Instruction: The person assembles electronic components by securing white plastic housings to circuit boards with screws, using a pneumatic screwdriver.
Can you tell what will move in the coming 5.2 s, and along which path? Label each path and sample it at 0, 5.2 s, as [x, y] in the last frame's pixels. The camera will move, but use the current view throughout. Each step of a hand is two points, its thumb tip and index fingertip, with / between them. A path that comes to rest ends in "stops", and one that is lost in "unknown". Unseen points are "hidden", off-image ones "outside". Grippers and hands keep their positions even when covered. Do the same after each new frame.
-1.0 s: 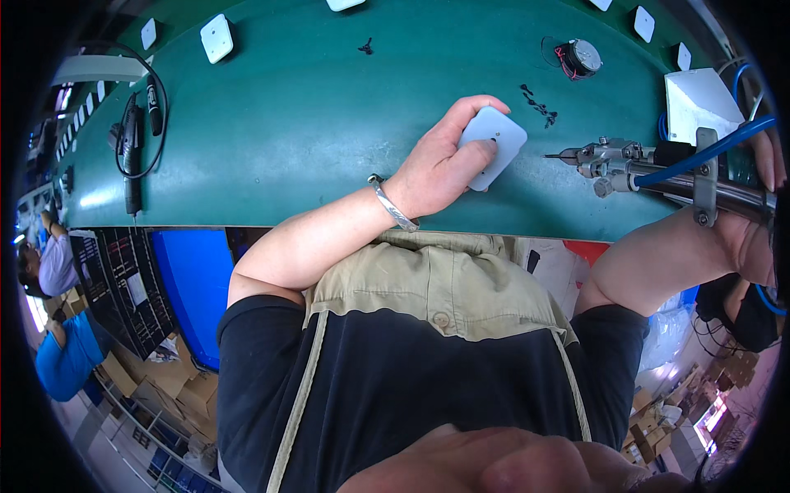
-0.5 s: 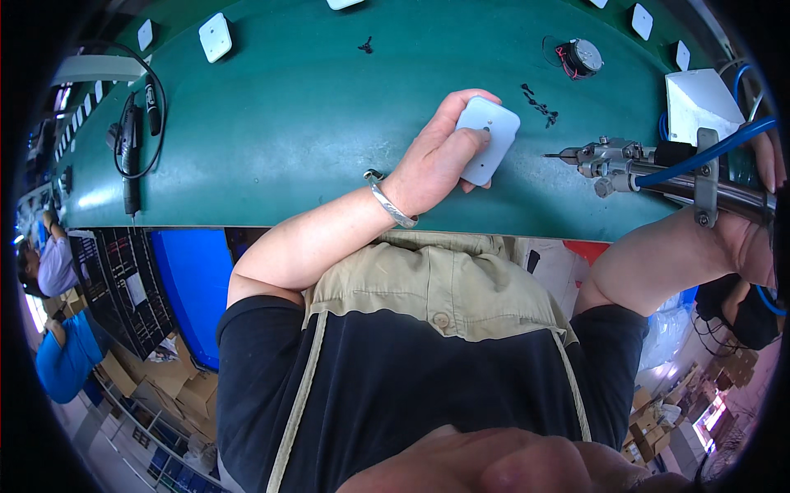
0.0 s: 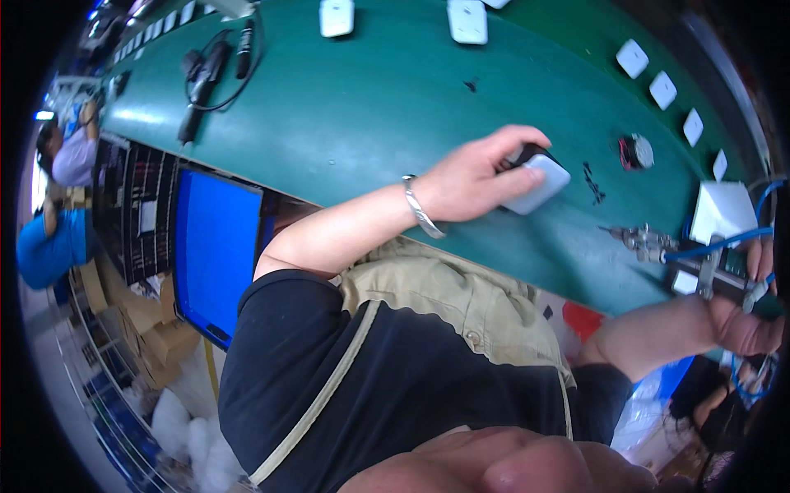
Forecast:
white plastic housing: [535, 181] [336, 91]
left hand: [534, 171]/[542, 138] [565, 195]/[568, 174]

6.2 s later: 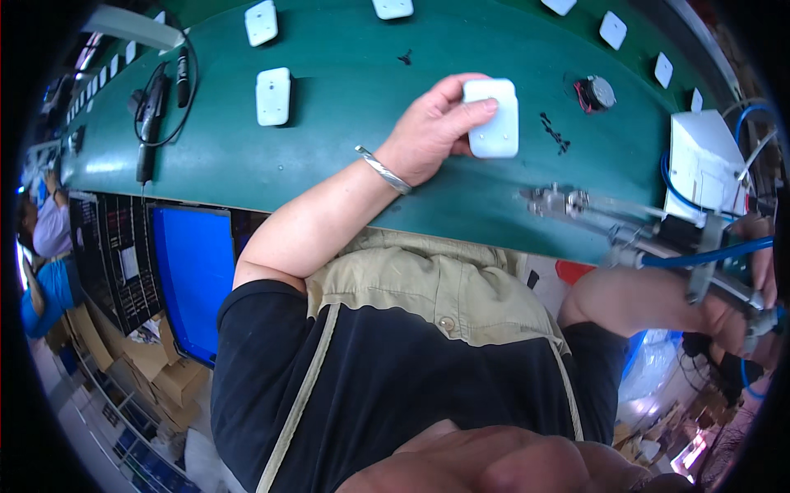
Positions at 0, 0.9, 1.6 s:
white plastic housing: [491, 118] outside outside
pneumatic screwdriver with blue hose: [660, 249] [674, 200] [685, 211]
left hand: [495, 106]/[500, 85] outside outside

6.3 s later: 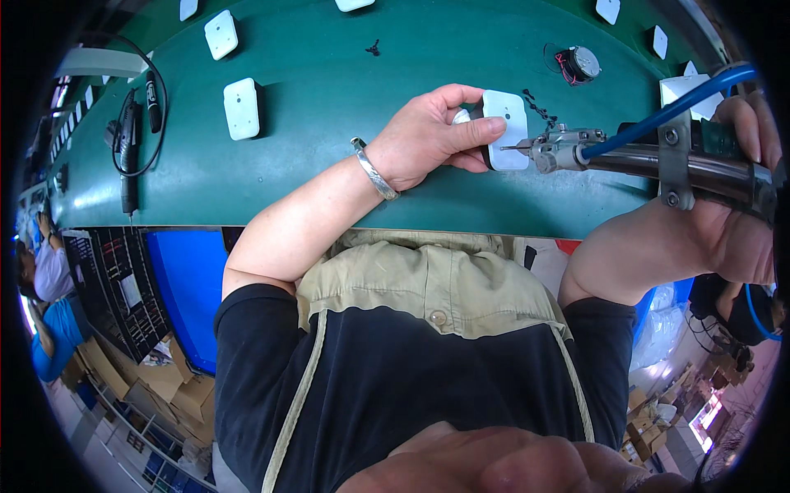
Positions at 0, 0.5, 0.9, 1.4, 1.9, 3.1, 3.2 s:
white plastic housing: [505, 129] [457, 89] [439, 104] outside outside hidden hidden
white plastic housing: hidden hidden outside outside outside [499, 157] [499, 157]
pneumatic screwdriver with blue hose: hidden [671, 206] [666, 196] [669, 182] [669, 151] [661, 149] [661, 149]
left hand: [502, 124]/[506, 108] [458, 81]/[466, 65] [452, 82]/[460, 64] outside outside [517, 156]/[518, 131] [518, 157]/[519, 131]

